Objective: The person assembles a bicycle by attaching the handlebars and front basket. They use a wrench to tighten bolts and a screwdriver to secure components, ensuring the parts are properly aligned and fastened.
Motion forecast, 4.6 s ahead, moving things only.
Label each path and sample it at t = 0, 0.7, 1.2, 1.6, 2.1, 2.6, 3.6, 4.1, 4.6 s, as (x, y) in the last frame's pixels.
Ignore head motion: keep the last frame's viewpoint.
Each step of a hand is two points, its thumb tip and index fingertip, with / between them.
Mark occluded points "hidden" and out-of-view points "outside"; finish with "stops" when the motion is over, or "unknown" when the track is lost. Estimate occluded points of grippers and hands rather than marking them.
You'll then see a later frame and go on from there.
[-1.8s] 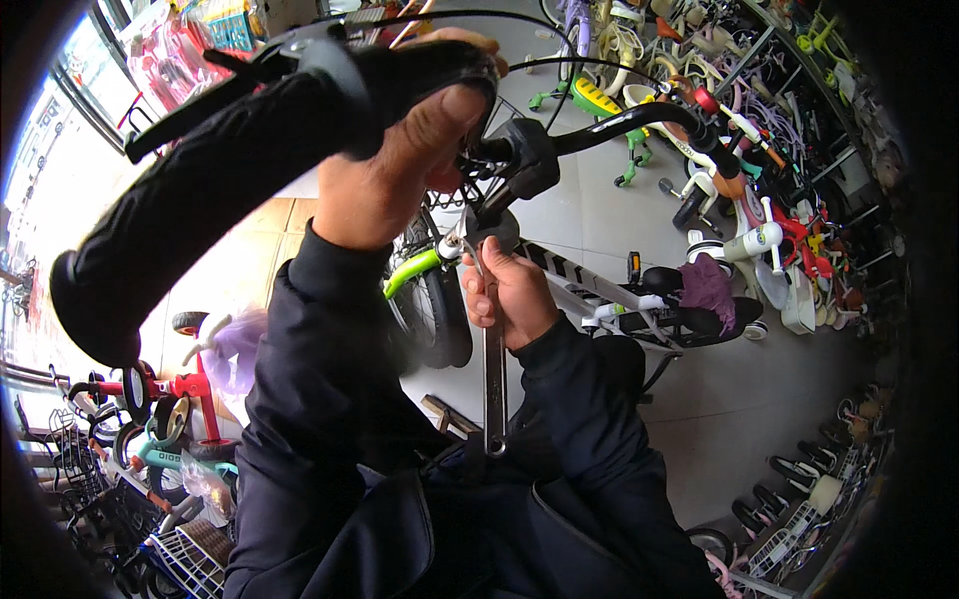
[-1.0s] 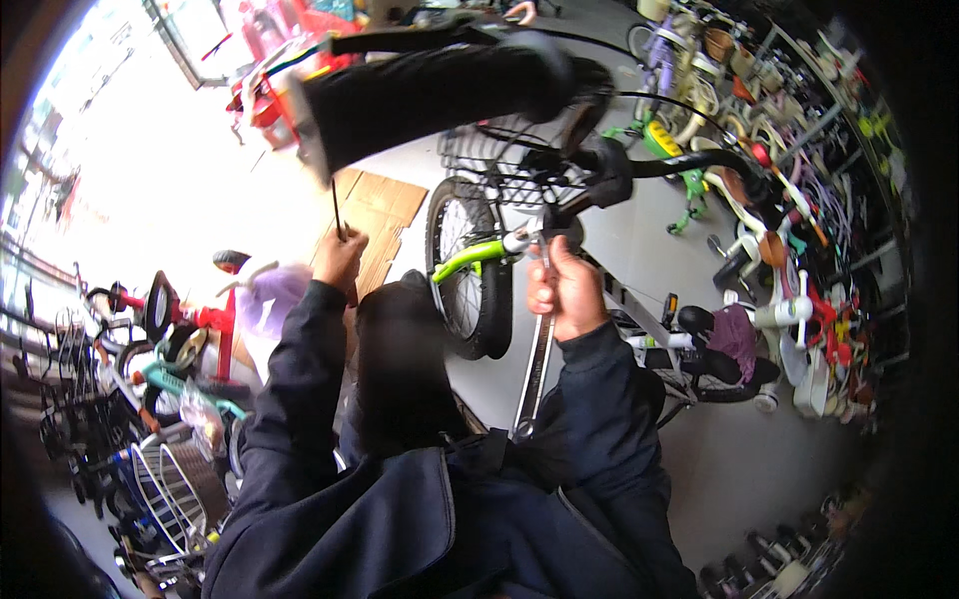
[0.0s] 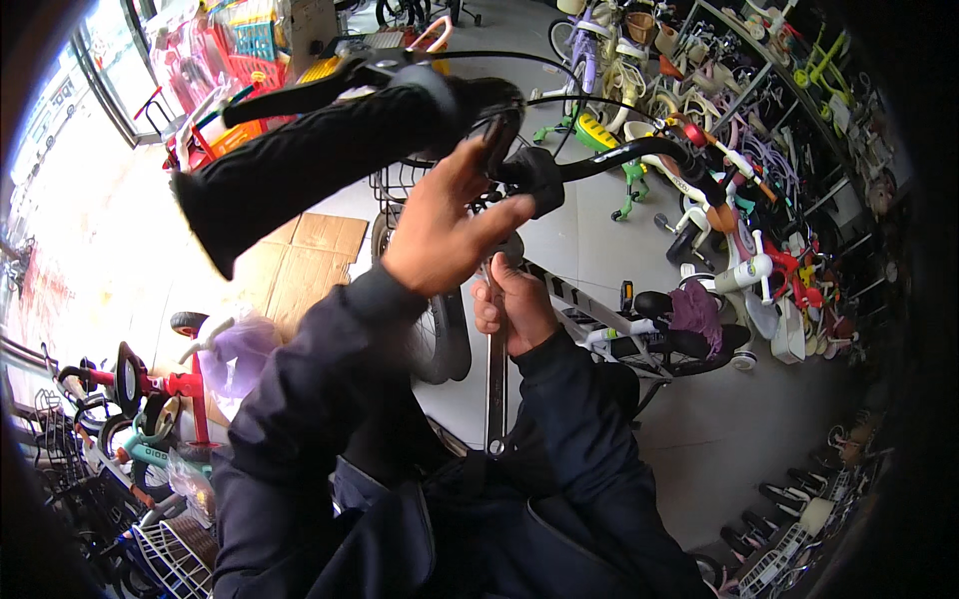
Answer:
white and green child's bicycle with black basket: (527, 267) (526, 270) (568, 256) (546, 220) (496, 240) (531, 266) (479, 242) (487, 233) (491, 251)
large steel adjustable wrench: (498, 344) (499, 342) (496, 344) (542, 325) (536, 290) (503, 333) (538, 307) (519, 311) (499, 354)
left hand: (523, 195)/(505, 158) (427, 179)/(412, 153) (355, 159)/(315, 67) (361, 133)/(338, 27) (313, 154)/(285, 75) (362, 168)/(315, 86) (376, 162)/(331, 73) (379, 161)/(338, 76) (390, 144)/(347, 76)
right hand: (503, 253)/(477, 269) (493, 255)/(479, 283) (490, 254)/(480, 280) (505, 268)/(494, 301) (513, 245)/(499, 282) (503, 261)/(475, 286) (522, 250)/(507, 281) (498, 238)/(481, 266) (502, 324)/(488, 335)

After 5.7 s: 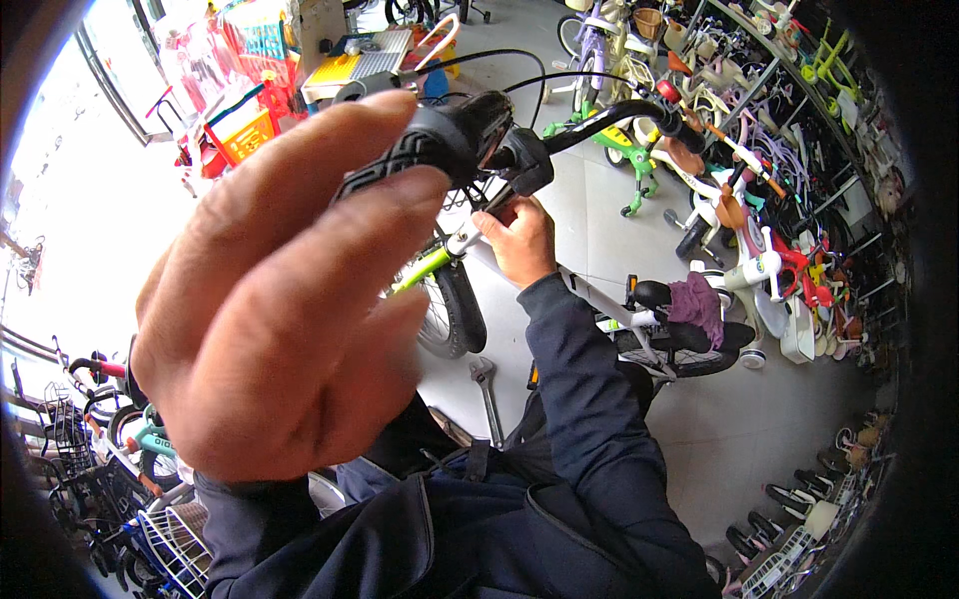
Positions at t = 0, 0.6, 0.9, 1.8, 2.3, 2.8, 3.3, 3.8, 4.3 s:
white and green child's bicycle with black basket: (479, 228) (489, 245) (486, 246) (485, 232) (493, 231) (492, 231) (485, 241) (490, 240) (494, 239)
left hand: (431, 332)/(378, 149) (381, 179)/(406, 194) (402, 168)/(424, 185) (342, 200)/(379, 191) (355, 199)/(381, 192) (379, 216)/(391, 208) (383, 224)/(397, 212) (389, 227)/(405, 212) (388, 229)/(409, 209)
right hand: (480, 216)/(492, 214) (484, 235)/(499, 218) (482, 230)/(496, 219) (459, 227)/(476, 216) (469, 229)/(484, 216) (490, 216)/(496, 189) (487, 217)/(496, 189) (515, 181)/(517, 173) (496, 205)/(504, 187)

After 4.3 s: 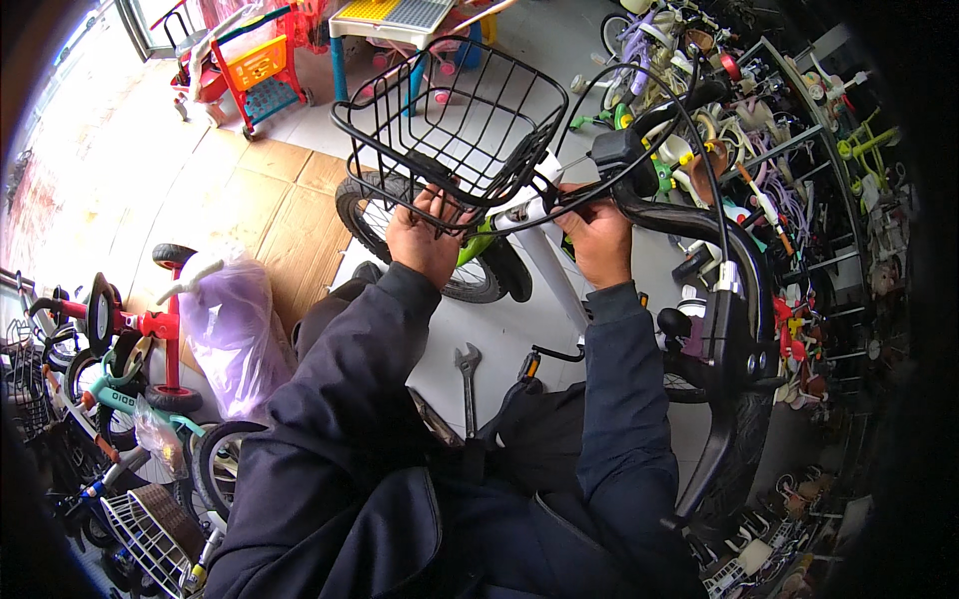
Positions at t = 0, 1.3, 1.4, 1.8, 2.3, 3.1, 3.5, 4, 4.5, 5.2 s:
white and green child's bicycle with black basket: (536, 240) (498, 228) (504, 233) (483, 261) (484, 268) (536, 247) (552, 273) (556, 275) (561, 288) (538, 304)
large steel adjustable wrench: (469, 388) (469, 388) (466, 388) (457, 387) (440, 391) (605, 290) (618, 279) (608, 287) (557, 315) (626, 288)
left hand: (414, 199)/(442, 182) (363, 170)/(381, 156) (366, 161)/(381, 151) (367, 162)/(394, 157) (382, 174)/(399, 167) (403, 200)/(418, 193) (434, 214)/(443, 202) (546, 379)/(528, 267) (731, 509)/(767, 411) (729, 507)/(768, 417)
right hand: (552, 206)/(561, 187) (494, 296)/(504, 297) (445, 364)/(454, 357) (454, 401)/(455, 402) (430, 401)/(431, 404) (605, 275)/(580, 298) (610, 252)/(605, 288) (602, 249)/(595, 287) (589, 272)/(557, 298) (615, 245)/(612, 280)

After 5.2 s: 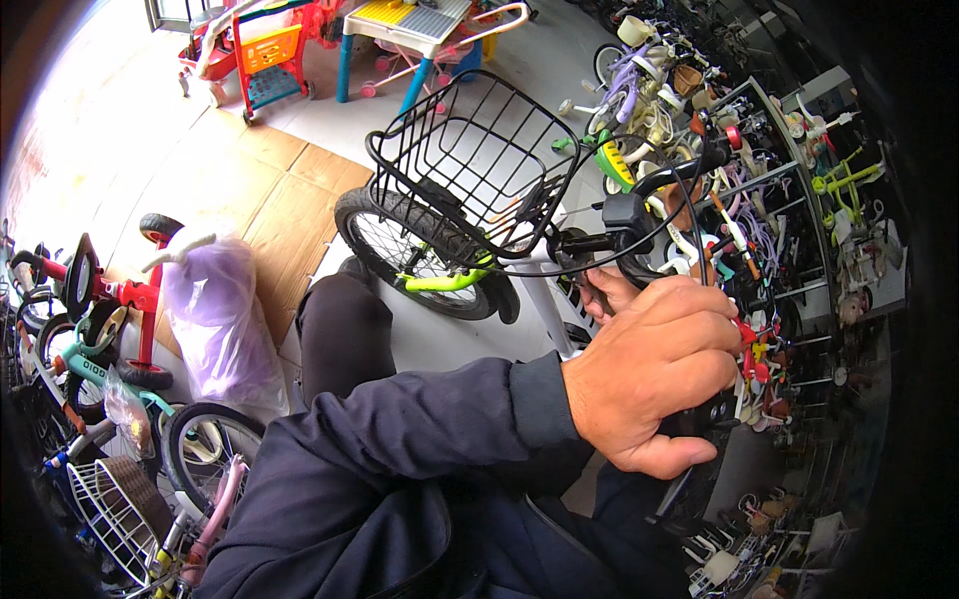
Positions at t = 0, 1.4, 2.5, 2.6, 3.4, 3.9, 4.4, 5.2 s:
white and green child's bicycle with black basket: (532, 277) (540, 267) (548, 257) (555, 251) (638, 323) (625, 313) (558, 289) (593, 290)
large steel adjustable wrench: (596, 294) (579, 303) hidden hidden hidden hidden (455, 390) (432, 400)
left hand: (701, 454)/(726, 373) (701, 454)/(726, 379) (665, 340)/(680, 260) (652, 311)/(677, 260) (664, 270)/(648, 261) (652, 278)/(654, 252) (456, 236)/(445, 214) (555, 209)/(525, 178)
right hand: (590, 252)/(584, 284) (584, 272)/(571, 306) (598, 295)/(579, 313) (602, 295)/(586, 308) (533, 289)/(538, 273) (571, 282)/(561, 279) (472, 348)/(473, 347) (693, 361)/(679, 330)

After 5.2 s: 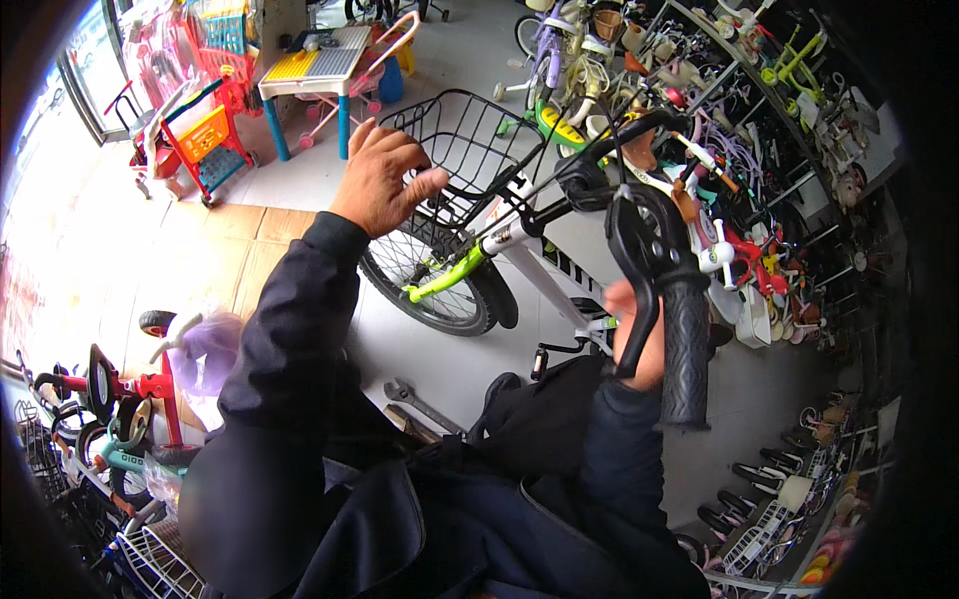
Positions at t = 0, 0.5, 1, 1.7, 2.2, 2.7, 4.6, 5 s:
white and green child's bicycle with black basket: (521, 255) (503, 258) (471, 222) (465, 209) (456, 192) (459, 202) (500, 217) (495, 217)
large steel adjustable wrench: (424, 407) (424, 407) (424, 407) (424, 414) (419, 422) (408, 389) (458, 265) (445, 378)
left hand: (450, 190)/(420, 173) (447, 253)/(409, 230) (359, 171)/(343, 137) (404, 138)/(403, 116) (404, 151)/(393, 127) (415, 162)/(412, 143) (461, 120)/(433, 132) (492, 128)/(462, 149)
right hand: (656, 291)/(632, 264) (508, 232)/(523, 230) (464, 217)/(475, 202) (433, 413)/(433, 416) (418, 421)/(419, 422) (400, 396)/(412, 396) (430, 218)/(414, 243) (407, 326)/(416, 326)

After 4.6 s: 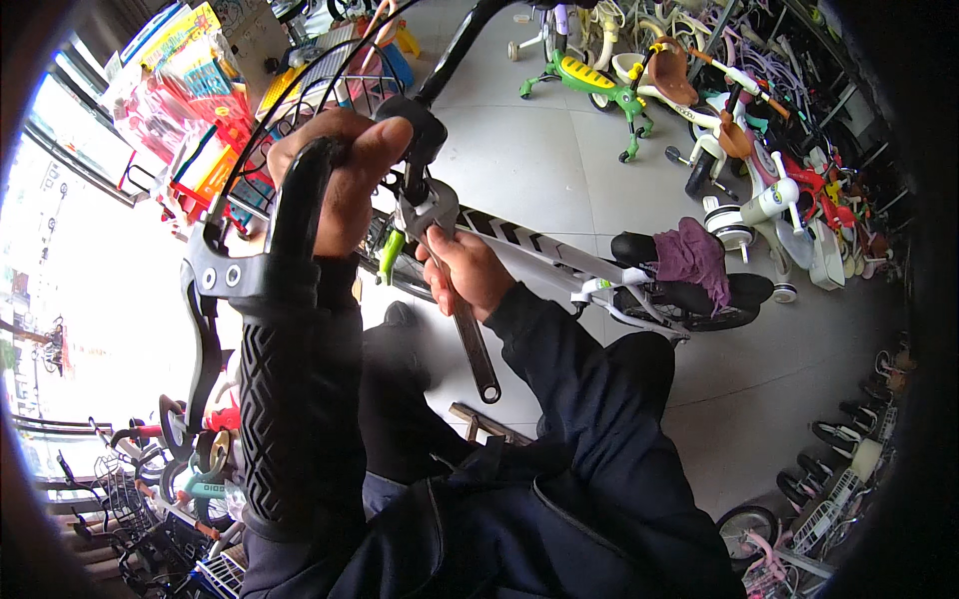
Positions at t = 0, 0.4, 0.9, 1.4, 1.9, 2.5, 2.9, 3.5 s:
white and green child's bicycle with black basket: (487, 232) (472, 242) (507, 245) (509, 240) (481, 224) (472, 205) (485, 182) (465, 218)
large steel adjustable wrench: (456, 292) (488, 388) (496, 387) (496, 387) (496, 387) (491, 397) (476, 392) (483, 303)
left hand: (400, 131)/(382, 149) (435, 131)/(411, 166) (458, 159)/(428, 178) (444, 158)/(409, 171) (390, 120)/(384, 122) (252, 102)/(255, 149) (291, 103)/(293, 150) (391, 139)/(365, 159)
right hand: (434, 229)/(424, 258) (447, 334)/(459, 330) (404, 206)/(434, 192) (400, 207)/(421, 194) (414, 302)/(427, 282) (492, 402)/(494, 396) (470, 407)/(478, 399) (456, 262)/(449, 291)

